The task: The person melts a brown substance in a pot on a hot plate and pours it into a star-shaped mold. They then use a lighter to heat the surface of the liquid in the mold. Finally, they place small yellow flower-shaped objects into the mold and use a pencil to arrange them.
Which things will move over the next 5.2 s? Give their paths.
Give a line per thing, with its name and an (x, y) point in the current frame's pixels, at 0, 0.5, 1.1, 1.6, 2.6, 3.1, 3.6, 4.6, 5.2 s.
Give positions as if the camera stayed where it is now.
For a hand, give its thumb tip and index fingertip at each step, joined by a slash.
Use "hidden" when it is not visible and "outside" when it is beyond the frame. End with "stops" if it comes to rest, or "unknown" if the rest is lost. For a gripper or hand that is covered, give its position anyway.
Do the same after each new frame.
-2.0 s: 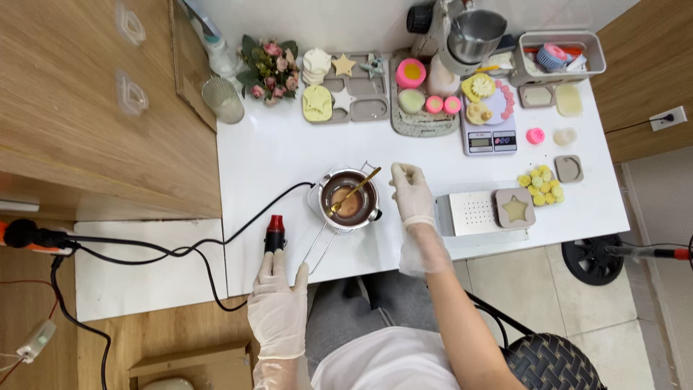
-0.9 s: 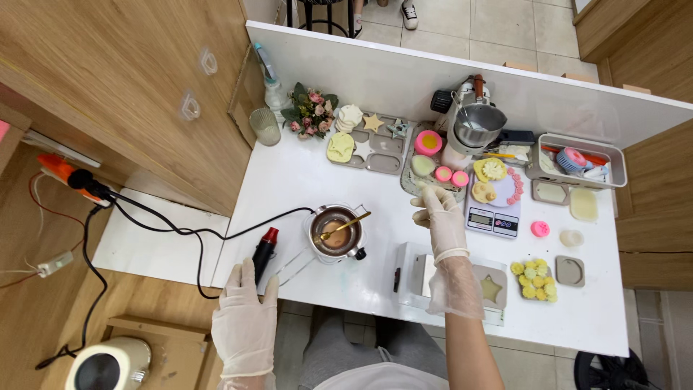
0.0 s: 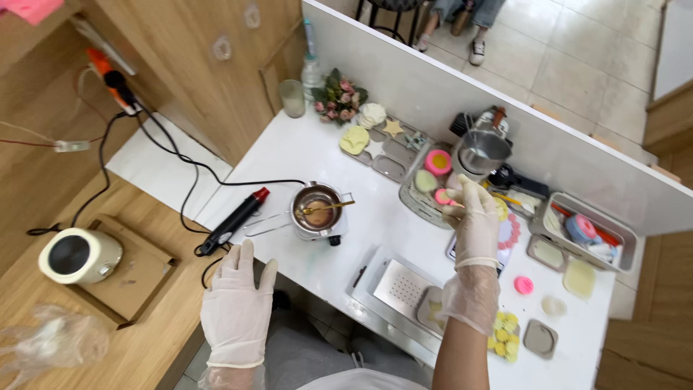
gold metal spoon: (327, 207) (327, 207) (327, 207) (327, 207) (327, 207) (327, 207) (327, 207) (332, 175) (340, 174)
left hand: (272, 267)/(245, 245) (217, 285)/(190, 277) (230, 283)/(208, 283) (218, 289)/(192, 293) (233, 255)/(213, 249) (244, 264)/(226, 260) (218, 249)/(197, 227) (292, 182)/(269, 155) (290, 209)/(282, 182)
right hand: (469, 184)/(460, 180) (378, 154)/(374, 153) (343, 115)/(342, 118) (310, 121)/(310, 124) (351, 139)/(348, 141) (349, 146)/(348, 153) (349, 178)/(374, 175) (345, 161)/(344, 164) (352, 165)/(346, 174)

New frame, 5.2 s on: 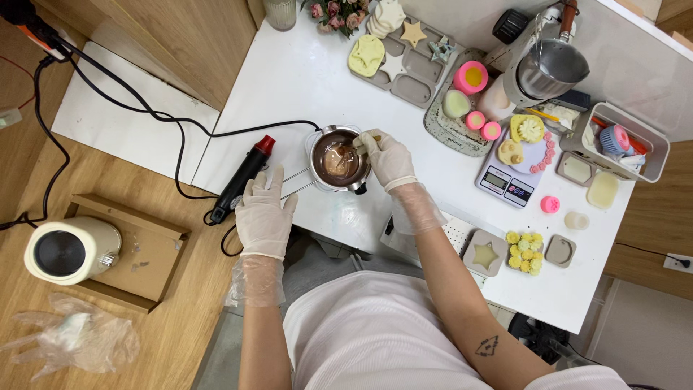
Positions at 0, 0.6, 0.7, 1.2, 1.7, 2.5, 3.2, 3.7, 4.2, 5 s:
left hand: (294, 197)/(278, 166) (282, 209)/(256, 178) (278, 212)/(251, 182) (275, 229)/(242, 203) (275, 253)/(239, 232) (274, 262)/(239, 244) (278, 264)/(243, 244) (279, 262)/(246, 243) (282, 251)/(258, 235) (279, 223)/(256, 205)
right hand: (361, 135)/(354, 147) (363, 135)/(353, 144) (358, 144)/(353, 154) (361, 135)/(355, 145) (357, 137)/(351, 144) (366, 130)/(363, 138) (356, 140)/(351, 149) (362, 137)/(358, 145) (382, 132)/(414, 112) (457, 167)/(473, 150)

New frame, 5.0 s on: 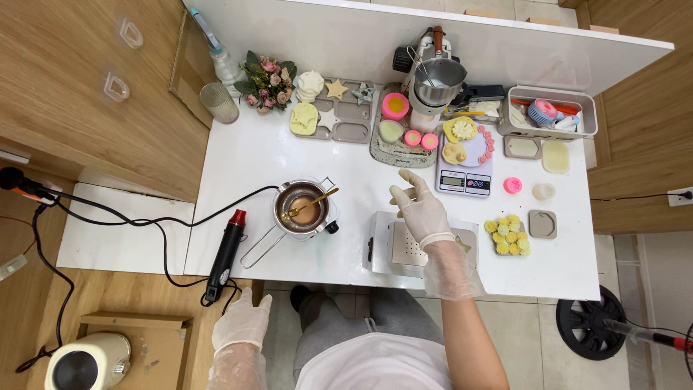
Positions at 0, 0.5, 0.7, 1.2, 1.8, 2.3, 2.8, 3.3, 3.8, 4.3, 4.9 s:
grey square mold with round cavity: (542, 224) (542, 224) (542, 224) (542, 224) (542, 224) (542, 224) (542, 224) (564, 251) (582, 255) (556, 222) (419, 267)
left hand: (266, 298)/(243, 289) (322, 303)/(299, 289) (373, 297)/(352, 282) (442, 291)/(427, 276) (444, 313)/(439, 301) (413, 324)/(405, 314) (418, 308)/(402, 300) (428, 316)/(408, 312) (412, 311)/(394, 305) (383, 314)/(368, 308) (382, 302)/(367, 291)
right hand: (392, 192)/(402, 173) (467, 203)/(463, 187) (511, 224)/(500, 216) (506, 267)/(495, 264) (513, 316)/(501, 314) (536, 320)/(525, 321) (578, 275)/(571, 277) (557, 249)/(566, 252) (582, 255)/(587, 258) (565, 224)/(566, 214) (430, 263)/(421, 249)

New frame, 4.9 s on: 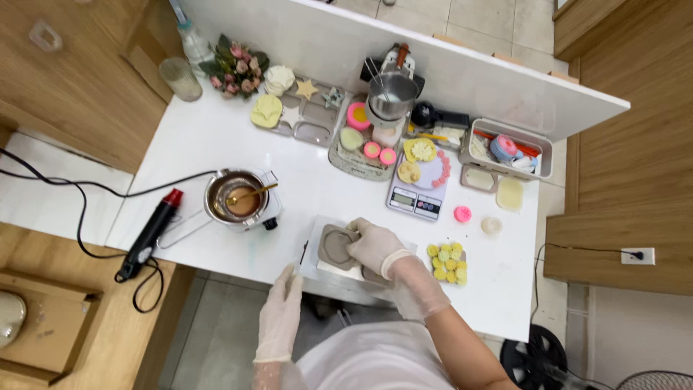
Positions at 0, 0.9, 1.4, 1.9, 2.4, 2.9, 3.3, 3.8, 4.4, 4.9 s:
grey square mold with round cavity: (338, 247) (338, 250) (330, 259) (333, 251) stops
black heat gun with red nozzle: (149, 235) (149, 235) (149, 235) (149, 235) (148, 228) (141, 238) (129, 319) (134, 334) (253, 230) (274, 219)
left hand: (298, 278)/(289, 266) (325, 269)/(315, 248) (320, 280)/(302, 265) (225, 295)/(204, 292) (152, 263)/(114, 246) (135, 266)/(106, 264) (95, 350)/(79, 326) (96, 353)/(82, 344) (191, 337)/(187, 297) (180, 303)/(194, 252)
right hand: (353, 247)/(350, 233) (350, 246)/(353, 227) (338, 257)/(339, 241) (316, 279)/(309, 255) (253, 320)/(246, 297) (234, 336)/(227, 316) (178, 365)/(153, 330) (149, 349)/(89, 308) (225, 205)/(200, 218) (256, 203)/(233, 208)

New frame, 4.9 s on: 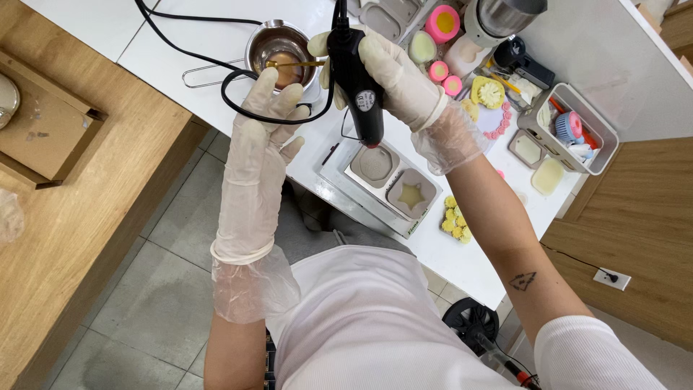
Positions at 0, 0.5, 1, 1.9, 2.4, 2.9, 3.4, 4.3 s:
black heat gun with red nozzle: (358, 85) (367, 75) (383, 69) (390, 70) (390, 68) (384, 66) (385, 65) (390, 79)
left hand: (252, 114)/(269, 74) (249, 106)/(264, 59) (251, 88)/(275, 45) (269, 84)/(291, 45) (275, 81)/(298, 42) (269, 56)/(298, 24) (269, 59)/(298, 24) (278, 60)/(303, 30)
right hand: (369, 43)/(321, 48) (377, 48)/(342, 30) (403, 29)/(366, 12) (409, 28)/(375, 14) (406, 18)/(377, 10) (397, 11)/(371, 5) (397, 11)/(371, 6) (401, 24)/(380, 17)

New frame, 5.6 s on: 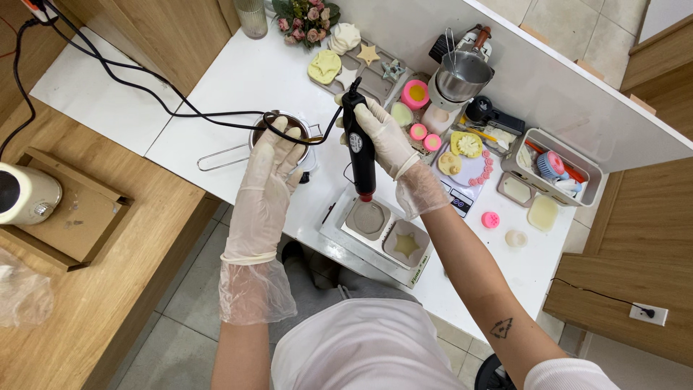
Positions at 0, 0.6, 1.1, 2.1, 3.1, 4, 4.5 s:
black heat gun with red nozzle: (360, 144) (358, 143) (359, 143) (322, 163) (338, 149) (165, 249) (147, 203)
left hand: (262, 144)/(281, 120) (262, 145)/(280, 123) (266, 146)/(285, 121) (225, 166)/(244, 141) (235, 167)/(257, 143) (169, 287)/(195, 272) (124, 227)/(162, 213)
right hand: (358, 104)/(341, 102) (356, 107)/(342, 103) (357, 108)/(344, 104) (305, 133)/(290, 129) (327, 119)/(310, 115) (190, 295)/(171, 297) (184, 268)/(154, 243)

